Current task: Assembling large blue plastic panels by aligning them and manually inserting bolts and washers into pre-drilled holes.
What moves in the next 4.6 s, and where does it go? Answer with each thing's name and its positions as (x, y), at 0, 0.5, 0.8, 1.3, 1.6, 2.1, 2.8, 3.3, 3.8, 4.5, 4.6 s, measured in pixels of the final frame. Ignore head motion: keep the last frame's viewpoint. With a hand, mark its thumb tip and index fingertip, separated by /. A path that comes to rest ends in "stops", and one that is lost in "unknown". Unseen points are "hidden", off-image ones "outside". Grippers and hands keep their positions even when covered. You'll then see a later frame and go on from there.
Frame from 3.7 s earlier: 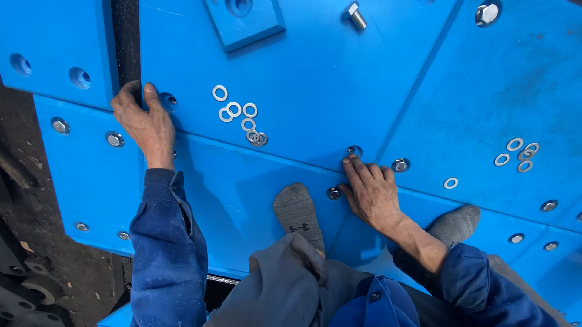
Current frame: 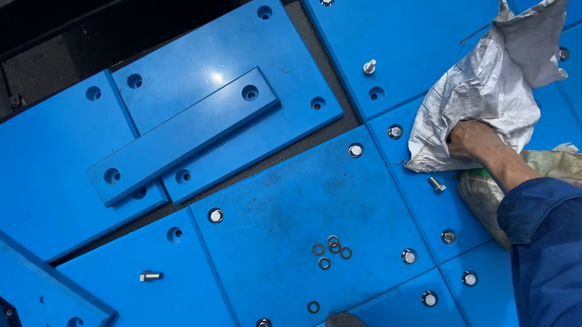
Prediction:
handful of steel bolts: hidden hidden (484, 167) (401, 227) (349, 239) stops
steel hex bolt: hidden hidden hidden hidden (413, 236) (335, 276) outside outside outside outside outside
right hand: (445, 139)/(454, 132) (441, 147)/(450, 144) (472, 172)/(482, 171) (384, 232)/(386, 223) (392, 235)/(395, 224) unknown

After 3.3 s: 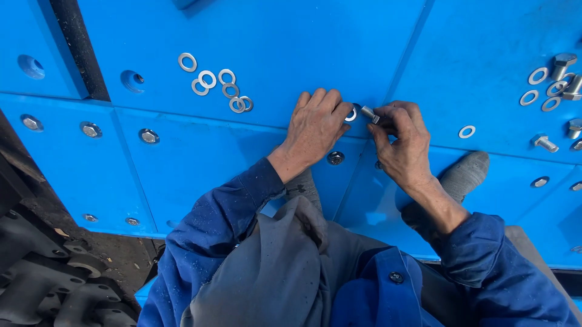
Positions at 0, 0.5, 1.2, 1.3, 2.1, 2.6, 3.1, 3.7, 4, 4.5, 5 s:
steel hex bolt: (369, 114) (348, 110) (351, 110) (348, 109) (348, 110) stops
steel hex bolt: hidden hidden hidden hidden hidden hidden hidden (398, 76) (315, 99) (323, 107) (325, 102)
steel washer: (237, 105) (237, 105) (237, 105) (237, 105) (237, 105) (236, 103) (231, 100) (313, 85) (311, 93) (325, 106) (336, 104)
large blue plastic panel: (255, 50) (255, 50) (255, 50) (255, 50) (248, 60) (256, 39) stops
left hand: (348, 124)/(347, 108) (209, 83)/(199, 75) (159, 92)/(151, 86) (144, 95)/(134, 88) (121, 74)/(96, 67) (231, 106)/(213, 97) (243, 108)/(232, 99) (297, 90)/(309, 75) (294, 98)/(311, 86) (303, 114)/(310, 98) (307, 111)/(305, 102)
right hand: (371, 126)/(378, 113) (351, 123)/(346, 111) (342, 116)/(358, 112) (341, 118)/(353, 110) (344, 119)/(350, 109) (348, 118)/(353, 107) outside (406, 80)/(414, 67) (321, 108)/(322, 96) (331, 113)/(331, 93) (326, 117)/(330, 96)

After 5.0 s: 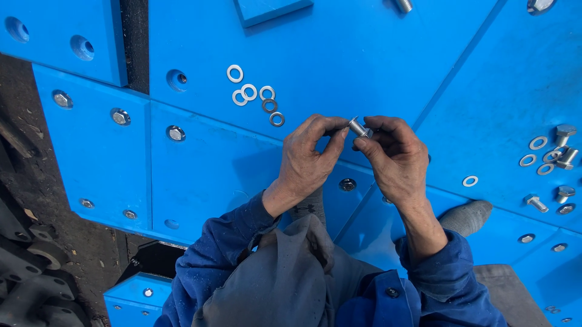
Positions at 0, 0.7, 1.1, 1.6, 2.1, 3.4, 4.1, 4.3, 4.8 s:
steel hex bolt: (360, 129) outside outside hidden hidden outside outside outside outside
steel washer: (365, 133) outside hidden hidden hidden hidden hidden hidden hidden
narrow blue plastic strip: (273, 9) (273, 9) (273, 9) (273, 9) (273, 9) (273, 9) (273, 9) (273, 9) outside
left hand: (345, 134)/(345, 126) (363, 162)/(366, 152) (344, 162)/(349, 153) (336, 158)/(340, 151) (341, 160)/(344, 152) (346, 160)/(350, 149) (345, 162)/(349, 151) (322, 141)/(323, 131) outside
right hand: (358, 143)/(366, 125) outside outside outside outside outside outside outside outside

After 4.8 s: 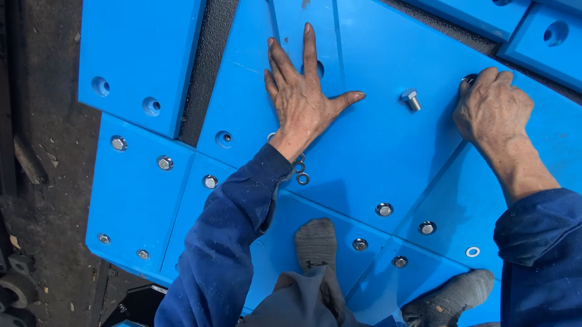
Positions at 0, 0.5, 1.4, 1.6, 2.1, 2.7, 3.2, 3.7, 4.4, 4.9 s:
steel hex bolt: (411, 100) (411, 100) (411, 100) (411, 100) (404, 102) (340, 168) (303, 181) (226, 152) (210, 139) (218, 138)
steel washer: (271, 137) (271, 137) (271, 137) (271, 137) (273, 131) (285, 126) (308, 154) (254, 137) hidden hidden
narrow blue plastic strip: (306, 36) outside stops
large blue plastic panel: (341, 109) (341, 109) (332, 102) (331, 96) (343, 90) stops
left hand: (355, 91)/(302, 27) outside outside (266, 10)/outside (277, 146)/(270, 135) (288, 144)/(281, 139) (291, 179)/(293, 172) (218, 167)/(224, 157) (204, 142)/(188, 130) (186, 146)/(183, 138)
right hand: (461, 87)/(491, 89) (465, 84)/(489, 84) (477, 90)/(488, 78) (486, 94)/(490, 80) (395, 108)/(400, 102) (343, 179)/(347, 163) (300, 193)/(303, 182) (226, 161)/(219, 152) (209, 146)/(204, 141) (214, 149)/(220, 139)

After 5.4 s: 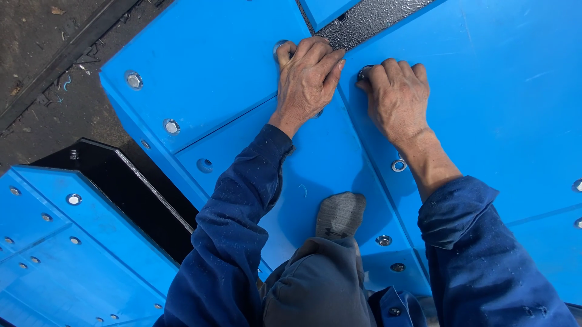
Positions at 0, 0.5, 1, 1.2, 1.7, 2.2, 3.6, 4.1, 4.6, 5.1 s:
steel hex bolt: hidden hidden hidden hidden hidden hidden (480, 197) (462, 177) (480, 135) outside
steel washer: hidden hidden hidden hidden hidden hidden (429, 150) (434, 158) (464, 130) outside
left hand: (345, 60)/(343, 49) (344, 60)/(341, 50) (345, 60)/(343, 51) (345, 58)/(343, 48) (345, 59)/(342, 51) (358, 66)/(354, 53) (446, 158)/(442, 147) (444, 162)/(450, 163) (474, 136)/(470, 135) outside
right hand: (360, 81)/(370, 73) (356, 83)/(381, 73) (362, 84)/(376, 67) (361, 81)/(379, 69) (367, 80)/(376, 72) (427, 112)/(439, 101) (478, 211)/(498, 200) (460, 189)/(478, 180) (476, 149)/(494, 134) outside

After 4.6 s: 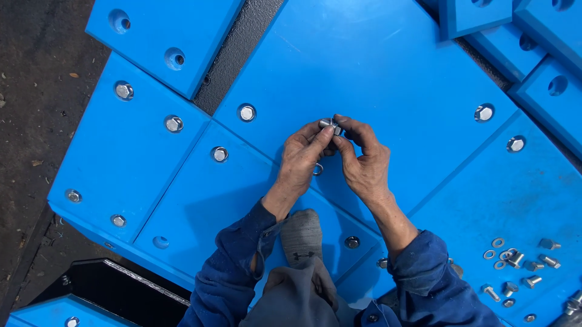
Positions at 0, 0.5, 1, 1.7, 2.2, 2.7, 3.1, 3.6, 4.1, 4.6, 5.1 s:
steel hex bolt: (331, 126) outside outside outside outside outside outside outside outside outside outside
steel washer: (332, 126) outside hidden hidden hidden hidden hidden hidden hidden hidden hidden
left hand: (327, 129)/(335, 128) (310, 4)/(306, 4) (287, 26)/(269, 17) (288, 25)/(270, 18) stops
right hand: (336, 138)/(340, 121) outside outside outside outside outside outside outside outside outside outside

